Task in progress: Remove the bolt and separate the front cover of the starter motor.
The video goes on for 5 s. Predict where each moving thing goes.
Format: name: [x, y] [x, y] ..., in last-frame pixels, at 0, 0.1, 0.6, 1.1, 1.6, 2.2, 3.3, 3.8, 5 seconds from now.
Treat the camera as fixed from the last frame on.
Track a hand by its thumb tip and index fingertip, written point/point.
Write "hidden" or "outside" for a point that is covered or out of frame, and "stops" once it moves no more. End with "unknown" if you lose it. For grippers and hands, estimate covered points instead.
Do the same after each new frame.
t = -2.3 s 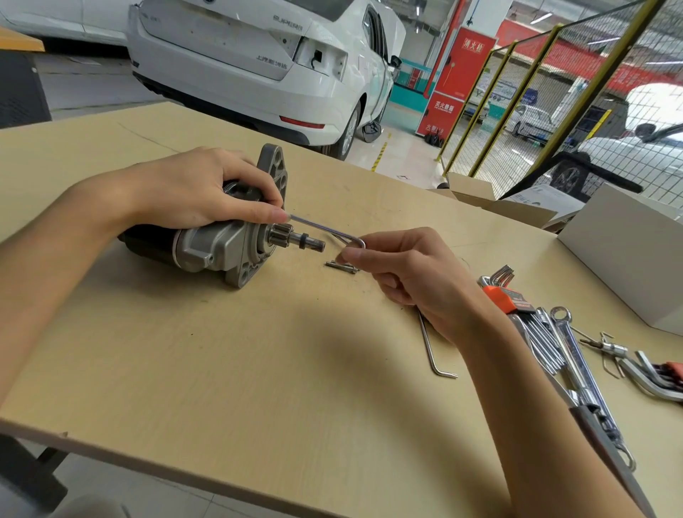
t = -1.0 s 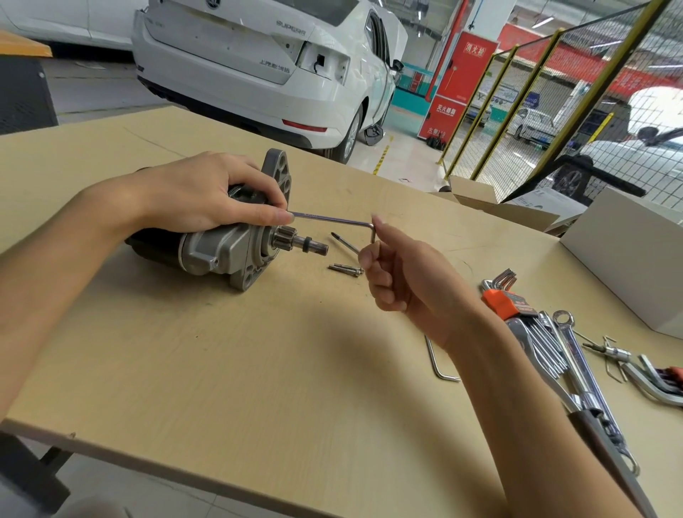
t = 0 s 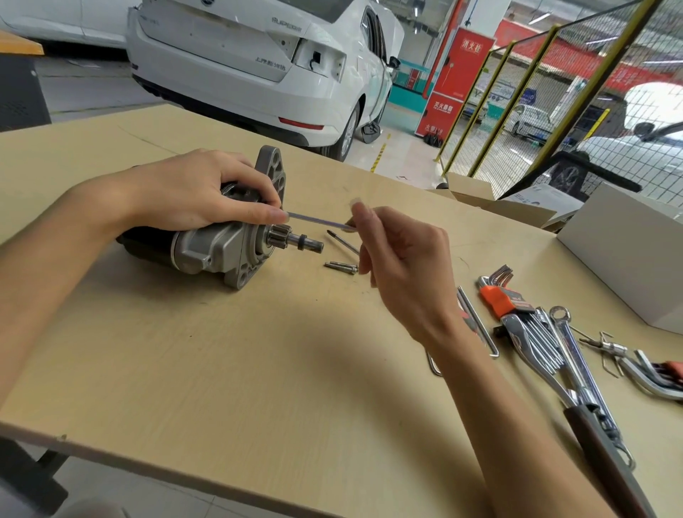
right hand: [362, 206]/[353, 245] [373, 199]/[342, 240] [359, 205]/[357, 254] [348, 237]/[344, 249] [345, 221]/[357, 273] [351, 231]/[365, 260] [359, 214]/[366, 254] [349, 222]/[354, 254] [358, 219]/[358, 240]

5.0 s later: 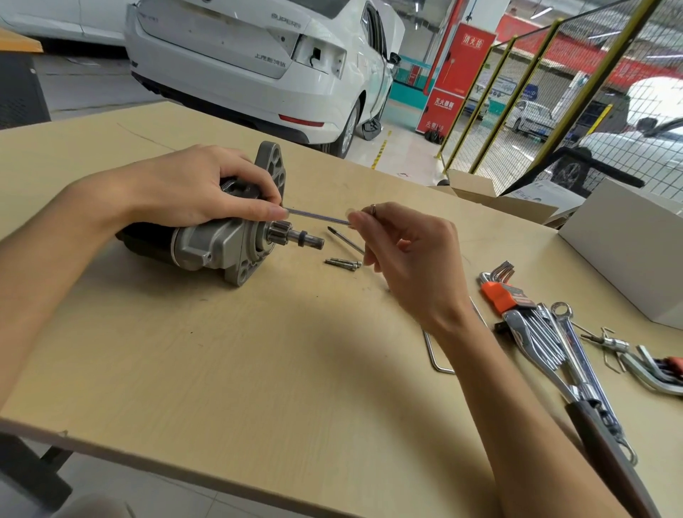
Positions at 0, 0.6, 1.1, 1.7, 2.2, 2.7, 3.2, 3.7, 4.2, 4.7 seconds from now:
right hand: [359, 214]/[359, 235] [365, 195]/[358, 256] [353, 229]/[336, 240] [367, 210]/[346, 244] [359, 217]/[367, 259] [361, 211]/[368, 253] [373, 195]/[357, 252] [370, 200]/[362, 251] [346, 239]/[341, 266] [349, 229]/[336, 241]

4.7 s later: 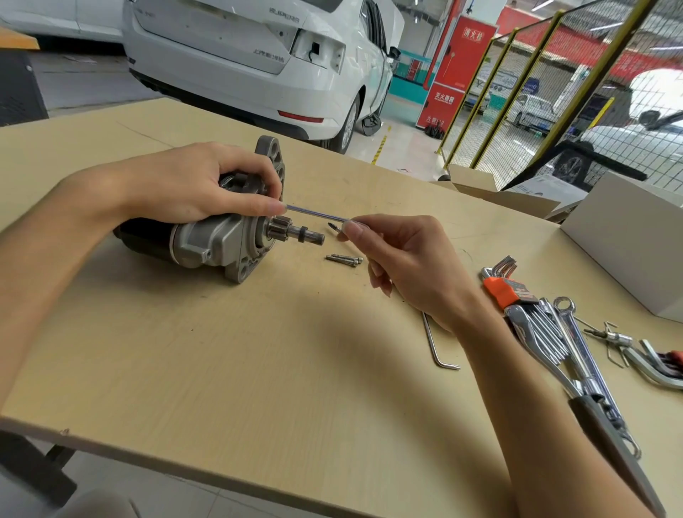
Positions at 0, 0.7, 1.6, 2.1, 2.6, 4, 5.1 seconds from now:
right hand: [350, 224]/[337, 237] [348, 216]/[344, 247] [360, 218]/[368, 262] [360, 224]/[369, 250] [356, 215]/[371, 234] [356, 227]/[339, 226] [359, 217]/[376, 251]

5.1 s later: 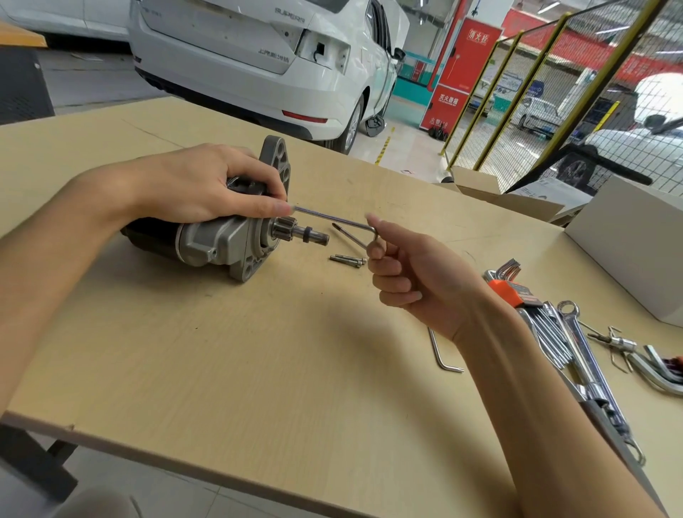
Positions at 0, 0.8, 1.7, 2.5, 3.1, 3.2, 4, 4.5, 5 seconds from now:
right hand: [364, 219]/[381, 253] [367, 210]/[367, 249] [371, 211]/[368, 247] [385, 191]/[349, 255] [359, 231]/[359, 248] [356, 231]/[345, 253] [366, 232]/[367, 271] [372, 216]/[371, 246] [364, 217]/[372, 249]

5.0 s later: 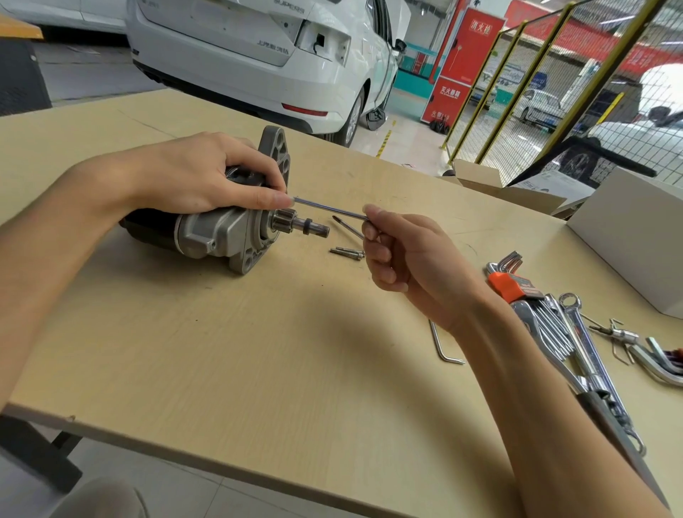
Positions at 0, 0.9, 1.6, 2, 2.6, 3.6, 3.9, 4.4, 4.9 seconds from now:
right hand: [364, 207]/[372, 239] [369, 210]/[361, 241] [368, 208]/[360, 237] [370, 212]/[362, 235] [385, 185]/[355, 239] [376, 212]/[364, 230] [361, 240]/[353, 252] [367, 212]/[353, 233] [360, 211]/[375, 253]

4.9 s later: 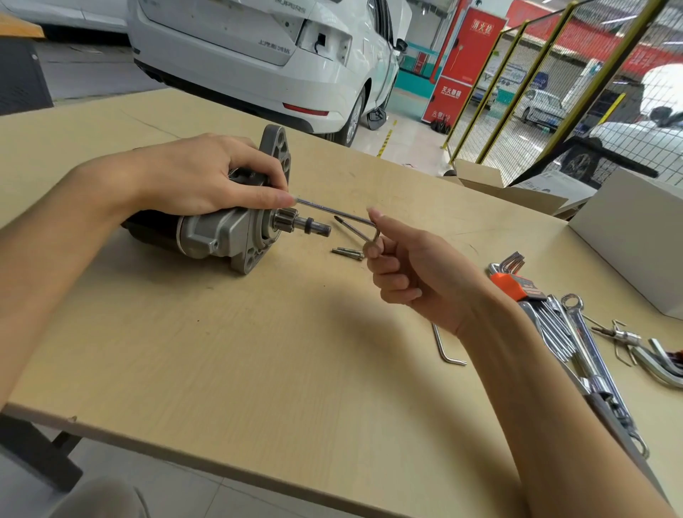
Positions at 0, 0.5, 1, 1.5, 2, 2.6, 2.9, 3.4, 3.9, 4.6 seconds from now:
silver L-shaped hex key: [340, 213] [338, 212] [341, 216] [343, 218] [337, 211] [334, 210] [329, 207] stops
left hand: [291, 199]/[293, 202] [290, 201]/[290, 204] [291, 199]/[290, 205] [290, 200]/[291, 204] [290, 201]/[290, 204] [292, 203]/[290, 204] [285, 215]/[284, 201] [282, 218]/[311, 163] [284, 214]/[306, 169] [287, 207]/[310, 162]
right hand: [363, 212]/[378, 254] [366, 209]/[375, 237] [379, 197]/[363, 228] [379, 193]/[365, 247] [372, 213]/[361, 240] [364, 235]/[349, 245] [362, 238]/[351, 238] [374, 212]/[355, 225] [370, 210]/[355, 231] [371, 206]/[351, 231]

